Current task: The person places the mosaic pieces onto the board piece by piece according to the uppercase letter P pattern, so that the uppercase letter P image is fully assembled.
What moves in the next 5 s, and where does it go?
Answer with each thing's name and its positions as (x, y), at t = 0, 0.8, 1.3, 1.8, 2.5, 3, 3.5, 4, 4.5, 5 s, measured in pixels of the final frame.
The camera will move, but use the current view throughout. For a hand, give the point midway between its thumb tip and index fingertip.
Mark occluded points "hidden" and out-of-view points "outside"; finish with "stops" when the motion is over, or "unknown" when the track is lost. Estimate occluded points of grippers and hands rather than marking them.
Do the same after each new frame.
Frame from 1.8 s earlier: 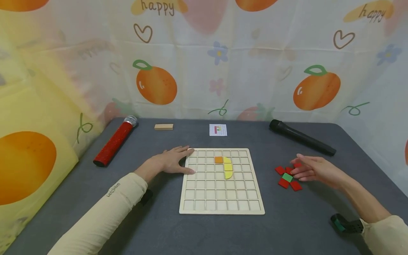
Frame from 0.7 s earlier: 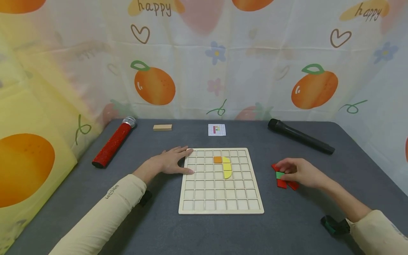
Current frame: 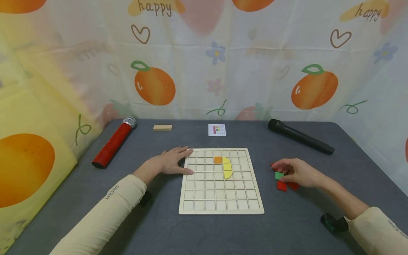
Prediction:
green square tile: (279, 176) (279, 175) (267, 170) (247, 173) (226, 172) (222, 174) (221, 175) stops
right hand: (272, 173) (270, 175) (262, 168) (243, 170) (223, 170) (217, 172) (216, 171) (215, 170) (217, 169) (225, 164)

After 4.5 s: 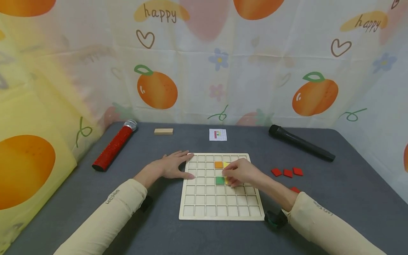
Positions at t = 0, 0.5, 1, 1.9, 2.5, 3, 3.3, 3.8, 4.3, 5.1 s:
red square tile: (298, 171) (298, 171) (298, 171) (298, 171) (298, 171) (298, 171) (301, 171) (302, 165) (292, 162) (257, 160)
right hand: (218, 174) (226, 168) (248, 155) (284, 148) (287, 156) (291, 166) (291, 167) (292, 165) (284, 159) (254, 157)

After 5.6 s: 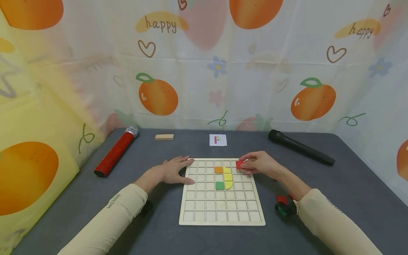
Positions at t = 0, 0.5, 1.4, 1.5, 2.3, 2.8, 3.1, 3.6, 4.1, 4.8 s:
red square tile: (240, 164) (225, 166) (211, 168) stops
right hand: (236, 162) (222, 164) (208, 165) (206, 166) (208, 164) (219, 155) (232, 152) (253, 153) (271, 156) (279, 173)

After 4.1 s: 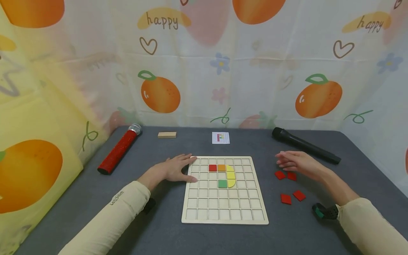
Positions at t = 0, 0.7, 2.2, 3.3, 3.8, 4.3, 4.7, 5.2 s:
red square tile: (291, 176) (291, 175) (265, 164) (228, 170) (219, 173) (214, 174) stops
right hand: (274, 154) (282, 172) (260, 162) (224, 169) (214, 172) (208, 172) (209, 171) (209, 167)

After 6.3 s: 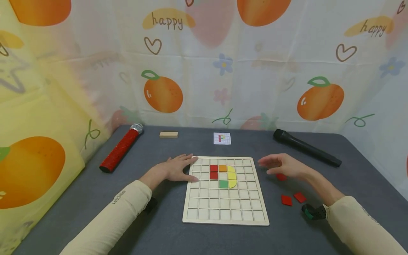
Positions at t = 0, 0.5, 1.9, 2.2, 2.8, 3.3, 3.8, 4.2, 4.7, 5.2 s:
red square tile: (281, 177) (281, 176) (263, 162) (251, 161) (229, 164) (221, 174) (217, 182) (214, 184) stops
right hand: (258, 167) (271, 173) (258, 161) (246, 159) (225, 163) (218, 172) (214, 179) (212, 178) (215, 172) (229, 161)

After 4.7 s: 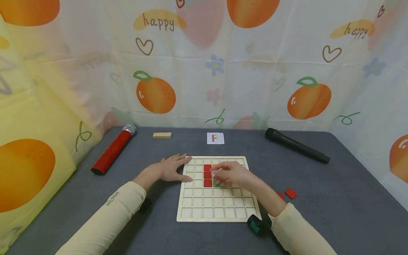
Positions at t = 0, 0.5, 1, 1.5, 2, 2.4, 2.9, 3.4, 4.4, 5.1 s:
red square tile: (291, 193) (291, 193) (291, 193) (291, 193) (291, 193) (292, 195) (292, 192) (292, 184) (255, 165) (230, 171)
right hand: (208, 172) (222, 160) (243, 160) (266, 168) (277, 183) (282, 192) (282, 189) (281, 184) (250, 161) (226, 169)

